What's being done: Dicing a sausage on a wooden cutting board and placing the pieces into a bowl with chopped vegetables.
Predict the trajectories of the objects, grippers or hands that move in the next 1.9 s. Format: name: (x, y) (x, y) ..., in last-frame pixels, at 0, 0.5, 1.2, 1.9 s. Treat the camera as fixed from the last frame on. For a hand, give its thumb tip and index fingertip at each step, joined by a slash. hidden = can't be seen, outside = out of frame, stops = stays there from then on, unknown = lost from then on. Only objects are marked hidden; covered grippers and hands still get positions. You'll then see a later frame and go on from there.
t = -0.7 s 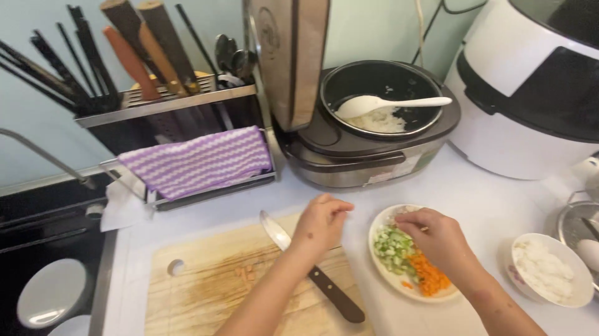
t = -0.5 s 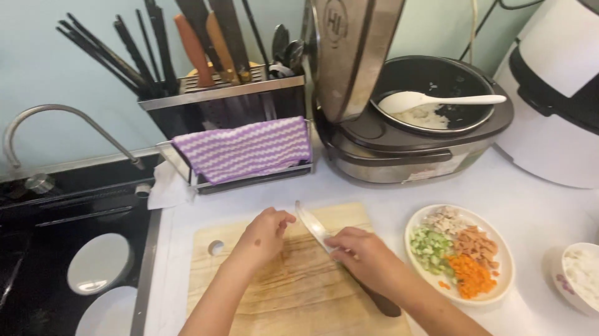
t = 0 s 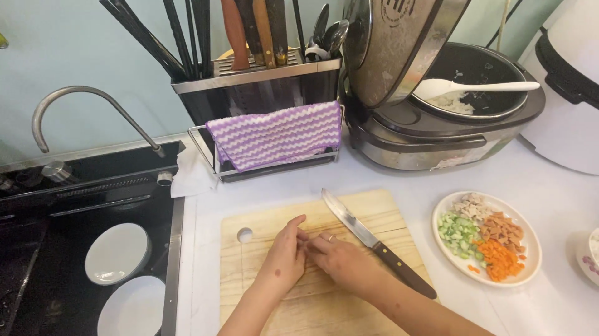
diced sausage pieces: (303, 245) (307, 234) (508, 216) (577, 239)
left hand: (301, 247)/(301, 217) (301, 245)/(303, 217) (459, 241)/(464, 221) (513, 232)/(504, 194)
right hand: (325, 266)/(315, 258) (320, 240)/(311, 234) (500, 219)/(495, 210) outside/(592, 229)

